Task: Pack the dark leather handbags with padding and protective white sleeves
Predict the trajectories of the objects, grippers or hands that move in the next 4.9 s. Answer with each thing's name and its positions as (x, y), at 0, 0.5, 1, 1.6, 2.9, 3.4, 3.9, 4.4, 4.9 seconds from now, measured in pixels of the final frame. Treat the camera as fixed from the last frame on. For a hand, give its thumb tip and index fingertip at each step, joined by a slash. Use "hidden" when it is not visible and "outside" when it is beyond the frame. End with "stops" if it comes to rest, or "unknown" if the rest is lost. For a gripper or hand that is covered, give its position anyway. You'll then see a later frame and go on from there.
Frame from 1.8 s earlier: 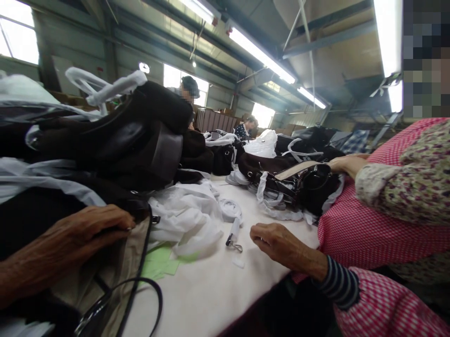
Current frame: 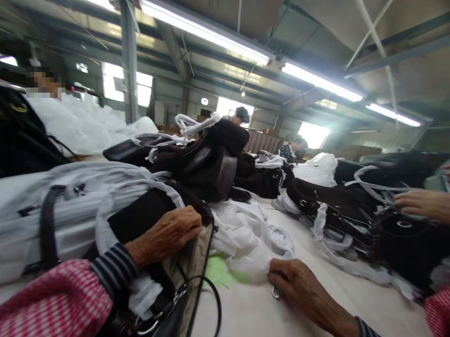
coiled strap in white sleeve with metal clasp: (281, 246) (257, 262) (236, 273) (237, 274) (239, 271) (236, 280) (236, 278) (237, 273) (233, 276)
left hand: (200, 227)/(197, 234) (193, 227)/(190, 230) (192, 227)/(192, 230) (192, 226)/(192, 230) (193, 228)/(194, 228) (194, 233)/(200, 231) (203, 232)/(204, 226) (205, 230)/(199, 220) (206, 233)/(199, 223)
right hand: (270, 276)/(277, 289) (225, 240)/(232, 255) (209, 240)/(210, 247) (208, 238)/(209, 246) (205, 240)/(207, 247) (204, 241)/(204, 238) (217, 234)/(213, 231) (215, 221)/(216, 222) (205, 230)/(207, 235)

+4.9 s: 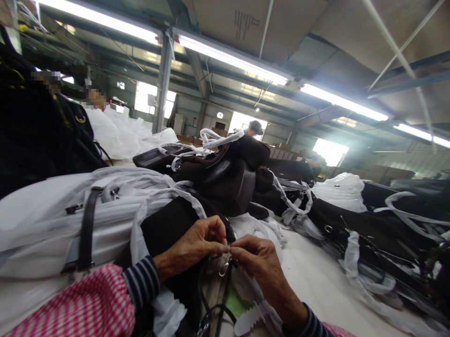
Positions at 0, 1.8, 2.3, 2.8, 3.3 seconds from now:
black handbag with beige lining and thin drawstring: (184, 262) hidden hidden (170, 270) (177, 279)
coiled strap in white sleeve with metal clasp: (259, 307) hidden hidden (282, 311) (265, 298)

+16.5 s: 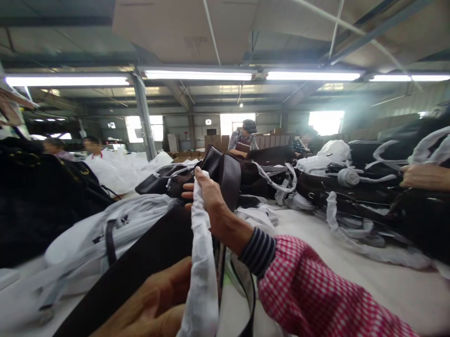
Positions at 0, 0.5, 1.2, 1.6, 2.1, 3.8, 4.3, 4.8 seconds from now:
dark zippered handbag with white-sleeved handles: (165, 276) (165, 282) (170, 285) (169, 289) (169, 294) (172, 284) (167, 268) (171, 278)
right hand: (194, 168)/(189, 181) (212, 233)/(216, 245) (211, 245)/(204, 238) (215, 265)/(208, 248) (210, 262)/(207, 266) (209, 304)/(209, 304) (208, 307)/(210, 303) (240, 239)/(241, 246)

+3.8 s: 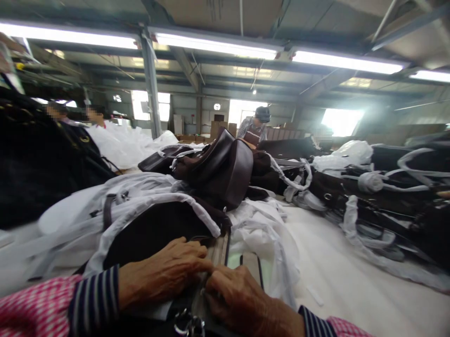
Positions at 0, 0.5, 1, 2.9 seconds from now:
dark zippered handbag with white-sleeved handles: (172, 271) (168, 254) (172, 268) (171, 261)
right hand: (211, 297)/(211, 298) (209, 300)/(211, 296) (253, 236)/(253, 243) unknown

